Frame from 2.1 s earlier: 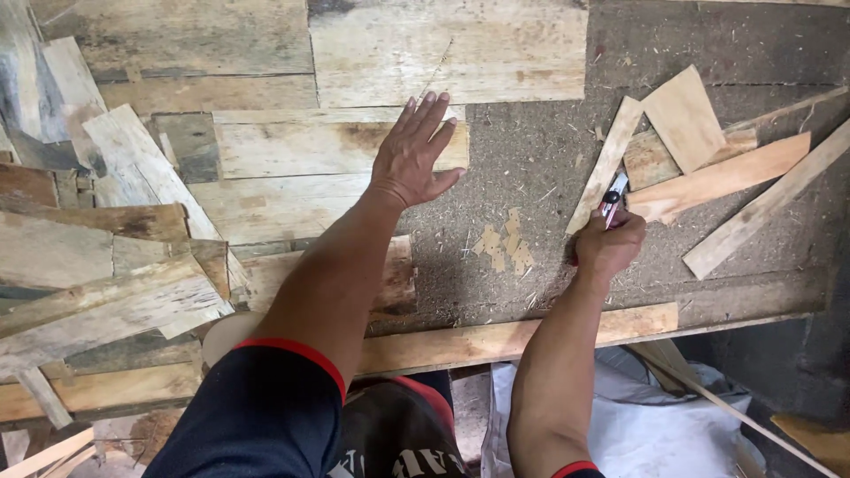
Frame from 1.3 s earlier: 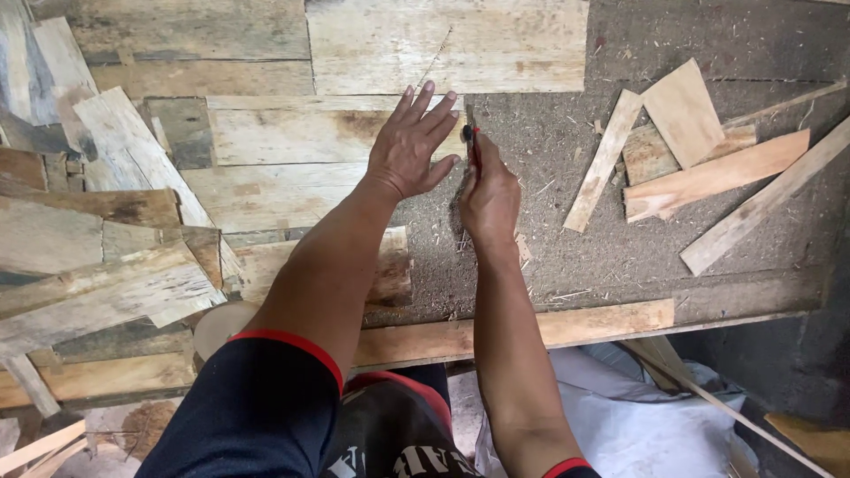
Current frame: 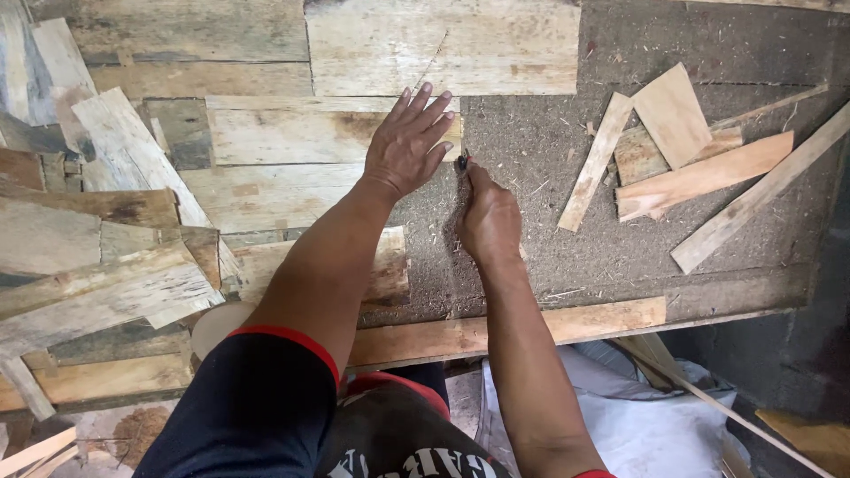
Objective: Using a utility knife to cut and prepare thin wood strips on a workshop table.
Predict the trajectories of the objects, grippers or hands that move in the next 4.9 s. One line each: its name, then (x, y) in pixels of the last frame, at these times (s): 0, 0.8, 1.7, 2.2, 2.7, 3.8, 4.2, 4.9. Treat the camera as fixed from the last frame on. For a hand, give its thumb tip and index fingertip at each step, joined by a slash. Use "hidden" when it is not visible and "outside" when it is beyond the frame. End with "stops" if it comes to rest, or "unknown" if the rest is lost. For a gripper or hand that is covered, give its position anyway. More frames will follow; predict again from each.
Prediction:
red utility knife: (464, 166) (472, 139) (468, 153) (457, 129) (463, 124) (452, 167) (450, 145) (571, 151)
right hand: (484, 191)/(473, 166) (483, 162)/(479, 138) (487, 179)/(476, 161) (472, 150)/(466, 135) (479, 151)/(474, 135) (477, 199)/(470, 173) (469, 176)/(465, 152) (557, 191)/(574, 152)

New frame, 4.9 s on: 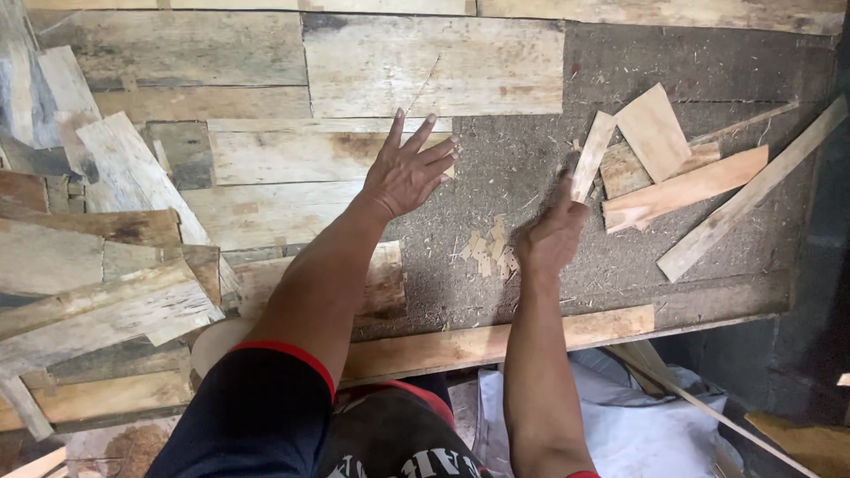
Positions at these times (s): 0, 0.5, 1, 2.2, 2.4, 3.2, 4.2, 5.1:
red utility knife: (564, 179) (628, 186) (607, 210) stops
left hand: (444, 181)/(454, 156) (451, 175)/(448, 120) (449, 176)/(448, 115) (434, 171)/(447, 108) (441, 174)/(446, 111) (440, 176)/(445, 113) (439, 174)/(448, 114) (442, 174)/(451, 116)
right hand: (552, 213)/(567, 176) (588, 196)/(619, 172) (579, 159)/(577, 149) (455, 174)/(463, 179) (463, 167)/(466, 173) (470, 162)/(482, 117) (520, 167)/(520, 163) (514, 173)/(516, 172)

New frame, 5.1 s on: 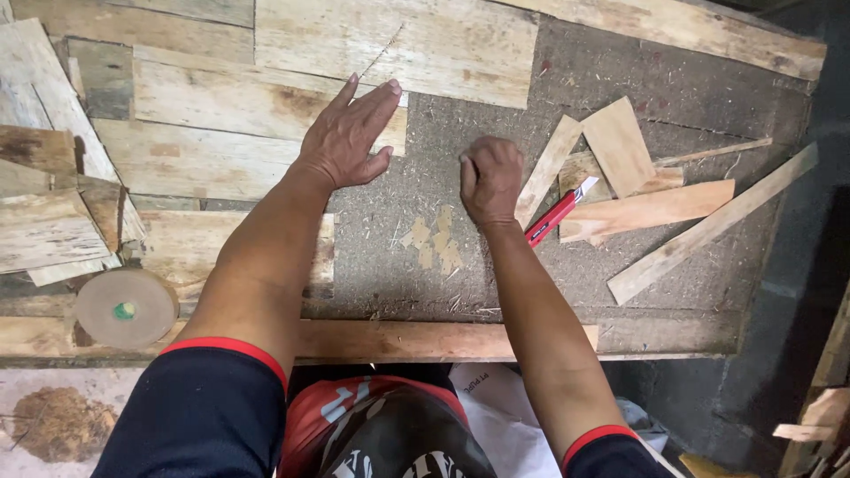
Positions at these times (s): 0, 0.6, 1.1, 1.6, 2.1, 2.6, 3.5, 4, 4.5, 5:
left hand: (386, 148)/(398, 85) (385, 147)/(393, 85) (384, 142)/(394, 84) (399, 141)/(405, 94) (313, 103)/(322, 56) (129, 168)/(89, 121) (145, 148)/(95, 92) (162, 145)/(110, 86) (163, 144)/(108, 89) (146, 136)/(98, 89)
right hand: (461, 158)/(464, 157) (493, 160)/(499, 149) (492, 147)/(507, 165) (482, 283)/(485, 288) (483, 378)/(499, 385) (345, 283)/(352, 259) (355, 171)/(373, 128) (357, 160)/(381, 117) (351, 158)/(379, 114) (349, 162)/(378, 115)

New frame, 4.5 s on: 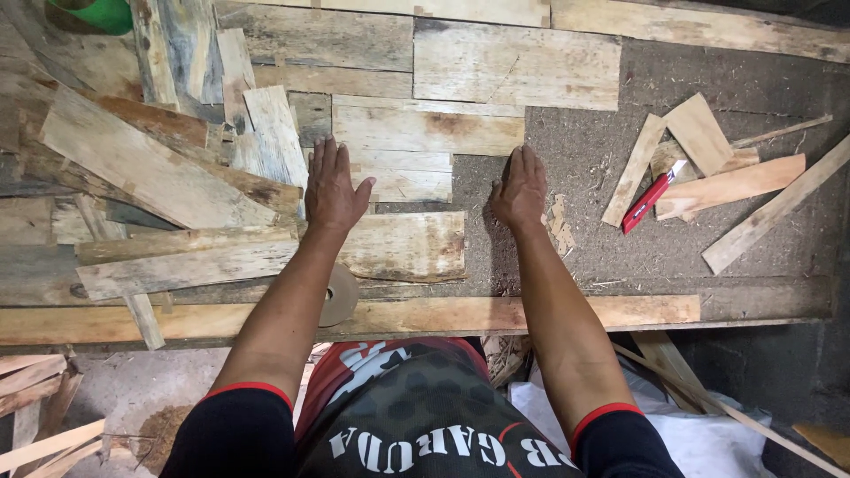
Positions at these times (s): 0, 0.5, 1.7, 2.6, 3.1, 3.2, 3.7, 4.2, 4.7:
left hand: (372, 180)/(340, 145) (372, 175)/(343, 145) (379, 152)/(356, 106) (390, 148)/(362, 101) (400, 190)/(366, 146) (401, 214)/(366, 167) (409, 275)/(371, 240) (232, 130)/(176, 105) (121, 18)/outside
right hand: (499, 182)/(521, 147) (497, 184)/(520, 148) (492, 184)/(514, 147) (480, 293)/(490, 299) (560, 226)/(567, 222) (550, 223)/(564, 218) (550, 217)/(559, 217) (564, 215)/(566, 216) (554, 224)/(557, 221)

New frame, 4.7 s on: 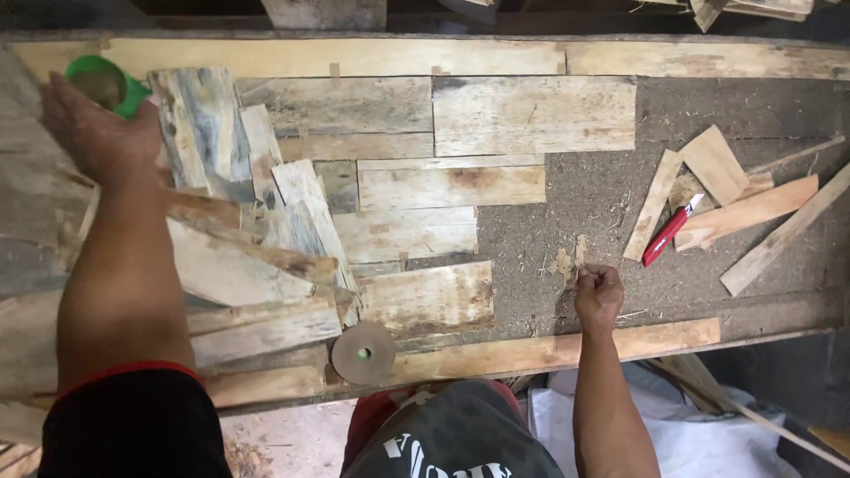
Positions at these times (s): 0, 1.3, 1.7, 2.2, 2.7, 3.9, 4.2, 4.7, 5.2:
green plastic cup with sponge: (104, 88) (338, 100) (382, 117) (387, 119) (375, 110) stops
small piece of brown paper tape: (582, 271) (590, 276) (587, 275) (599, 277) (591, 275) (422, 195) (398, 161) (379, 122) (380, 125)
left hand: (143, 106)/(50, 74) (363, 124)/(295, 47) (407, 141)/(361, 73) (431, 150)/(368, 91) (545, 287)/(538, 275) (414, 183)/(416, 186) (379, 149)/(391, 159) (339, 123)/(344, 125) (376, 119)/(349, 121)
right hand: (584, 268)/(587, 265) (595, 273)/(598, 268) (594, 272)/(598, 270) (598, 277)/(605, 271) (589, 272)/(592, 272) (431, 190)/(429, 194) (409, 156)/(406, 164) (392, 126)/(392, 136) (381, 123)/(386, 136)

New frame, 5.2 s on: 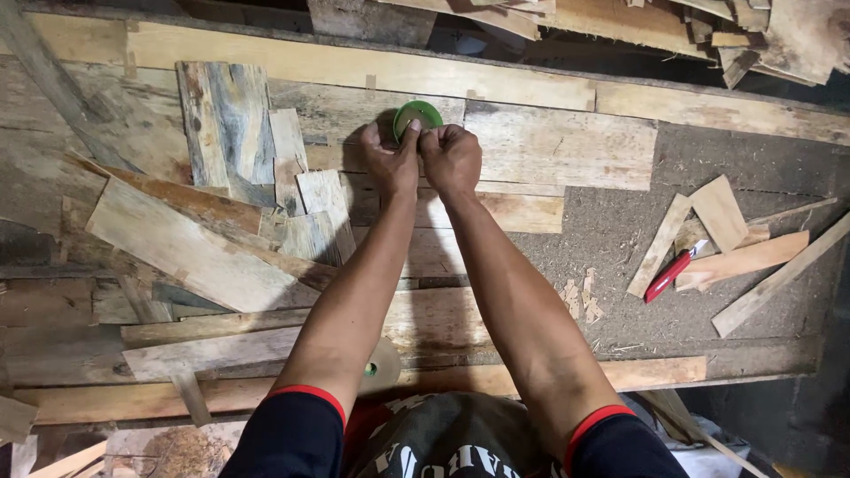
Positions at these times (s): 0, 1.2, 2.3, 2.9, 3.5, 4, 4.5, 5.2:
small piece of brown paper tape: (420, 131) (409, 120) (385, 183) (380, 173) (380, 170) (378, 169) (378, 167) hidden
left hand: (415, 123)/(382, 119) (402, 119)/(378, 100) (375, 189)/(366, 185) (384, 183)/(367, 177) (394, 218)/(392, 203) (396, 218)/(386, 194) (395, 219)/(382, 185) (401, 216)/(382, 184)
right hand: (426, 131)/(428, 144) (414, 110)/(452, 103) (401, 190)/(399, 182) (388, 170)/(389, 175) (386, 162)/(390, 168) (383, 165)/(389, 170) (382, 163)/(391, 167) (377, 159)/(396, 170)

